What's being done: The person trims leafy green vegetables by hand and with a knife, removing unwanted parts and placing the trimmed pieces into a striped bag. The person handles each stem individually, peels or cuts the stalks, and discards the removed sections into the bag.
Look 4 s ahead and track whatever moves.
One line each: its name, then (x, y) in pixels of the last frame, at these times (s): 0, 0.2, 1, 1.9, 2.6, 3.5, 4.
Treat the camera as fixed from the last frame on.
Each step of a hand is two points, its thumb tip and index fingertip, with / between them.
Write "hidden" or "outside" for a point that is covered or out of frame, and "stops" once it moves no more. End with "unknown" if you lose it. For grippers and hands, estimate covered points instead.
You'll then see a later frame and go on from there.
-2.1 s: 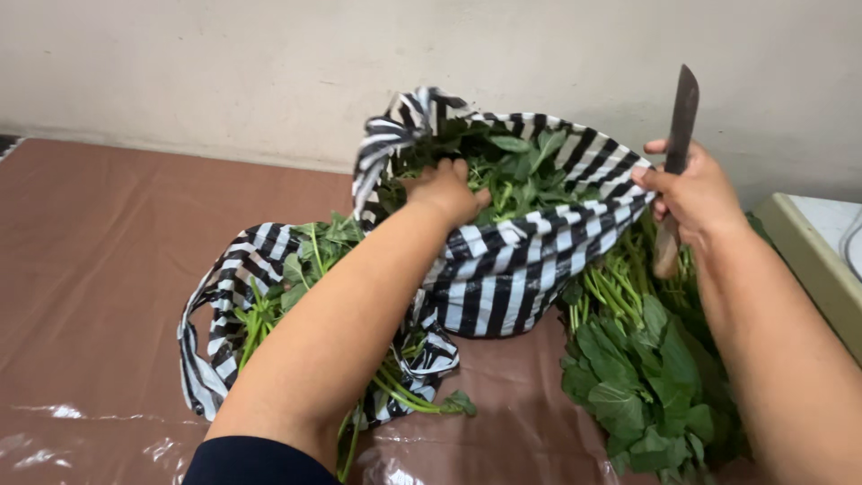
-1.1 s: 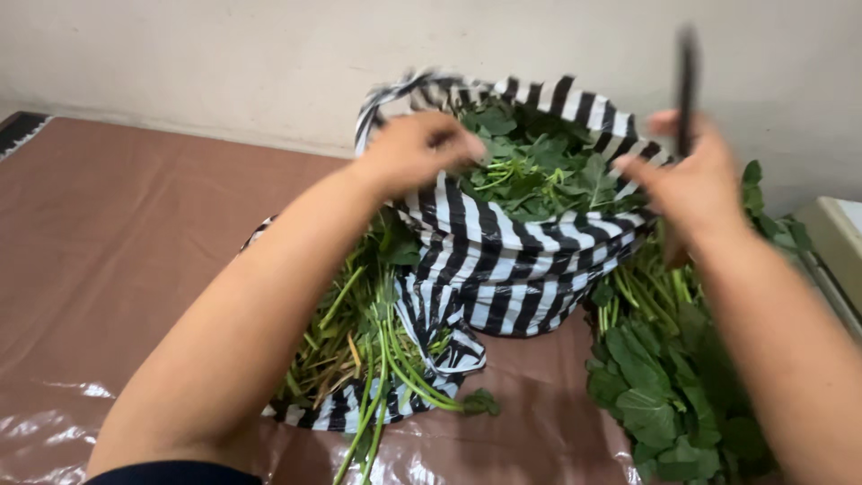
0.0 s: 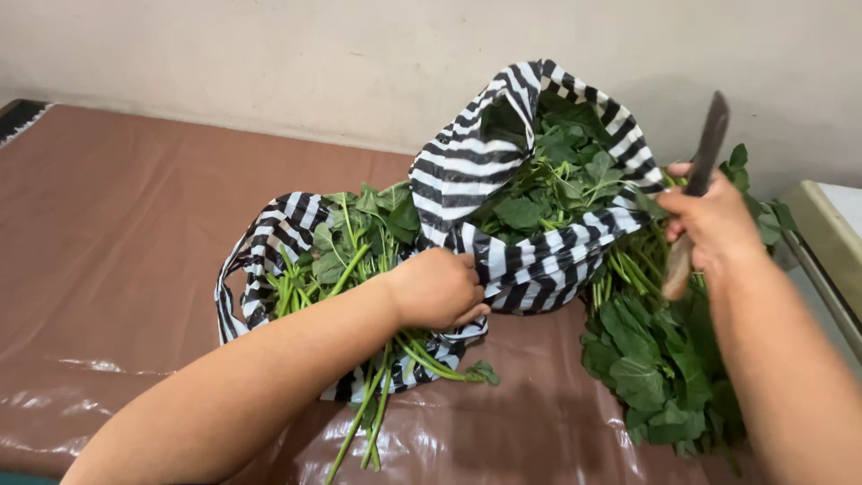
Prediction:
knife with wooden handle: (695, 193) (670, 211) (703, 232) (519, 257) (452, 263) (463, 270) (428, 296)
large striped bag of leaves: (532, 195) (532, 198) (524, 205) (480, 193) stops
leafy green stalk: (395, 317) (395, 317) (395, 317) (395, 317) (395, 317) (376, 303) (401, 288)
left hand: (488, 312)/(466, 299) (472, 301)/(496, 280) (453, 243)/(422, 147) (336, 269)/(324, 248) (386, 278)/(361, 270) (359, 276)/(346, 260) (386, 281)/(377, 253)
right hand: (658, 197)/(671, 170) (635, 219)/(648, 195) (661, 235)/(693, 203) (487, 266)/(482, 240) (423, 272)/(414, 243) (435, 284)/(428, 253) (398, 331)/(401, 299)

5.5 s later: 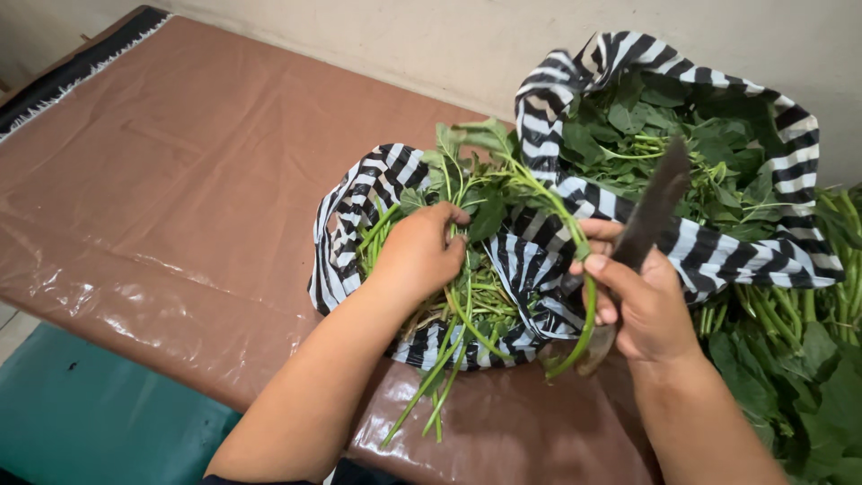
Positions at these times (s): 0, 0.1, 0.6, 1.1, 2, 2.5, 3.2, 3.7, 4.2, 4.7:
knife with wooden handle: (633, 249) (650, 245) (627, 251) (604, 260) (709, 242) (587, 264) (603, 264) (554, 275) (558, 269) (642, 229)
leafy green stalk: (571, 229) (586, 221) (565, 216) (548, 234) (518, 227) (537, 233) (539, 235) (544, 253) (549, 254) (526, 229)
left hand: (459, 242)/(461, 220) (460, 242)/(461, 222) (507, 253)/(496, 233) (542, 306)/(546, 256) (525, 270)/(519, 248) (532, 284)/(535, 261) (530, 283)/(533, 256) (527, 281)/(539, 254) (532, 285)/(544, 256) (517, 266)/(528, 227)
right hand: (594, 262)/(582, 230) (611, 259)/(599, 223) (589, 257)/(583, 240) (564, 267)/(561, 257) (723, 242)/(683, 207) (614, 256)/(570, 247) (627, 267)/(582, 244) (581, 280)/(532, 239) (585, 278)/(536, 255) (687, 231)/(631, 222)

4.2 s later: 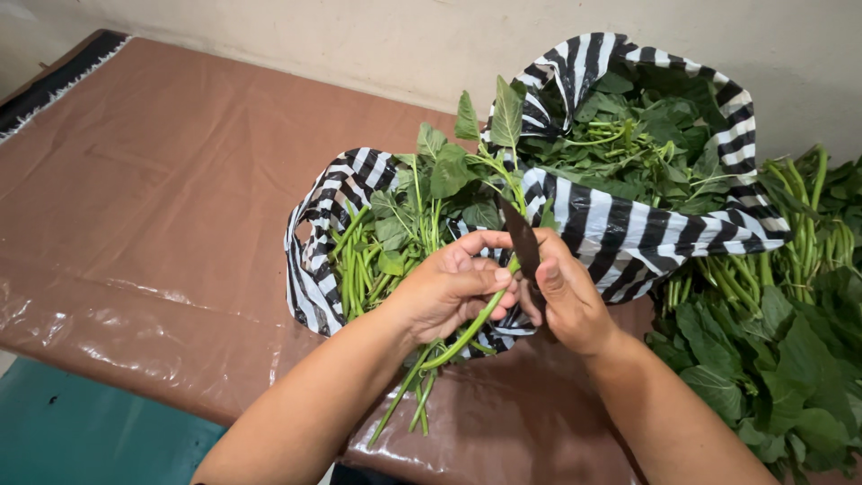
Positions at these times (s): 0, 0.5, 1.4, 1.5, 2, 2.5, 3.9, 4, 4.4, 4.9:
knife with wooden handle: (527, 256) (602, 210) (734, 120) (740, 134) (780, 201) (677, 203) (610, 216) (609, 217) (608, 207) (598, 204)
leafy green stalk: (517, 242) (494, 220) (505, 211) (505, 212) (490, 212) (512, 207) (518, 223) (518, 223) (523, 235) (530, 238)
left hand: (503, 274)/(514, 245) (488, 256)/(497, 218) (495, 258)/(498, 227) (491, 261)/(495, 229) (472, 247)/(472, 214) (459, 240)/(478, 210) (476, 245)/(487, 236) (476, 246)/(487, 237) (485, 258)/(498, 251) (494, 266)/(504, 253)
right hand: (551, 262)/(506, 245) (642, 208)/(591, 205) (819, 93)/(703, 102) (828, 114)/(701, 126) (785, 219)/(711, 191) (628, 205)/(634, 180) (639, 209)/(584, 196) (636, 212)/(588, 198) (636, 206)/(601, 201) (621, 200)/(598, 204)

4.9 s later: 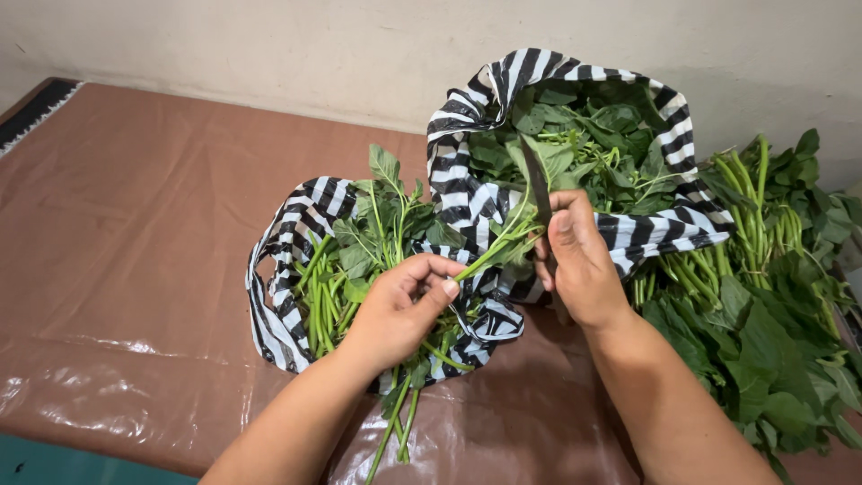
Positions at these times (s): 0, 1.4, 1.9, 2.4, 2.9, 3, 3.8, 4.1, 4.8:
knife with wooden handle: (544, 218) (535, 209) (538, 206) (554, 196) (644, 119) (609, 137) (514, 221) (519, 220) (540, 216)
leafy green stalk: (485, 257) (499, 271) (501, 272) (530, 284) (453, 238) (445, 233) (472, 256) (474, 256) (486, 261)
left hand: (454, 288)/(463, 274) (484, 310)/(485, 289) (484, 309)/(484, 290) (500, 330)/(502, 308) (439, 264)/(445, 256) (432, 259)/(439, 250) (452, 281)/(460, 269) (455, 284)/(461, 269) (466, 293)/(470, 277)
right hand: (563, 214)/(545, 218) (548, 210)/(536, 214) (551, 204)/(543, 215) (562, 189)/(554, 204) (682, 78)/(638, 86) (629, 83)/(595, 76) (532, 206)/(503, 216) (537, 207)/(510, 222) (557, 198)/(543, 218)

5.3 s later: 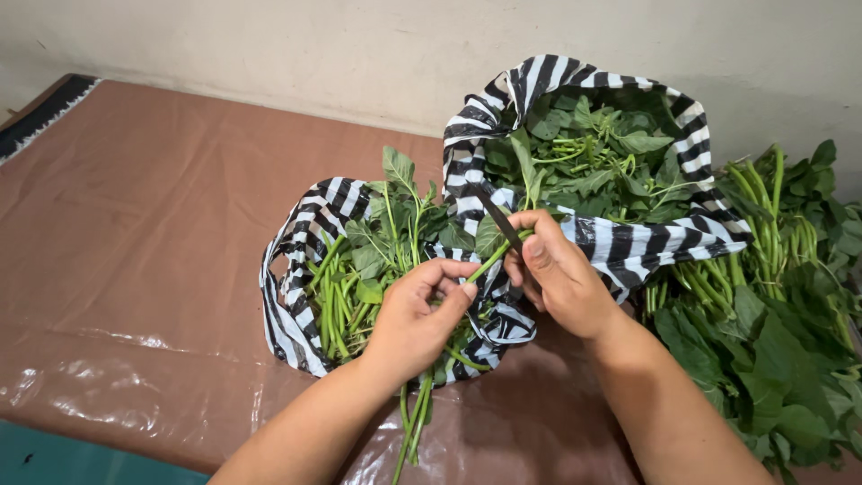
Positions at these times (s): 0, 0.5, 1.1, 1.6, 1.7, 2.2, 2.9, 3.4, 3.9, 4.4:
knife with wooden handle: (515, 242) (525, 232) (531, 231) (518, 242) (526, 237) (558, 229) (518, 245) (532, 238) (552, 231) (503, 257)
leafy green stalk: (485, 265) (486, 266) (474, 276) (481, 293) (486, 297) (497, 297) (484, 293) (493, 294) (495, 285) (483, 287)
left hand: (474, 291)/(477, 275) (468, 292)/(479, 277) (468, 283)/(480, 271) (481, 292)/(496, 279) (483, 299)/(498, 280) (491, 313)/(502, 283) (480, 297)/(493, 272) (486, 308)/(502, 277) (487, 303)/(499, 277) (476, 292)/(489, 272)
right hand: (534, 237)/(504, 233) (545, 228)/(528, 234) (552, 229)/(518, 214) (539, 240)/(518, 234) (547, 234)/(527, 232) (580, 217)/(558, 225) (536, 244)/(506, 228) (552, 235)/(527, 232) (569, 224)/(545, 228) (519, 261)/(495, 241)

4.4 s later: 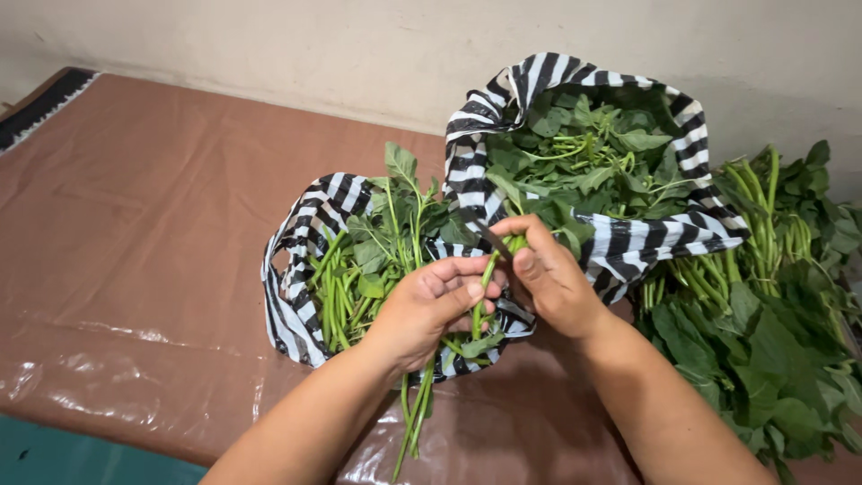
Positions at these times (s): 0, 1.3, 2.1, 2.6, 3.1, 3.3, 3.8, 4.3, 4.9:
knife with wooden handle: (505, 252) (610, 128) (491, 276) (476, 280) (517, 269) (491, 279) (485, 279) (483, 282) (486, 286)
leafy green stalk: (485, 282) (444, 253) (459, 260) (455, 257) (458, 249) (463, 252) (473, 248) (474, 252) (467, 247)
left hand: (478, 286)/(491, 267) (445, 258)/(438, 224) (449, 256)/(451, 225) (450, 256)/(450, 226) (453, 260)/(446, 222) (455, 262)/(448, 226) (465, 274)/(465, 232) (466, 276)/(469, 238) (462, 274)/(462, 234)
right hand: (522, 255)/(497, 236) (626, 68)/(593, 95) (507, 271)/(467, 251) (498, 284)/(467, 261) (534, 267)/(493, 250) (513, 281)/(477, 256) (506, 286)/(482, 263) (504, 291)/(485, 270) (496, 286)/(481, 271)

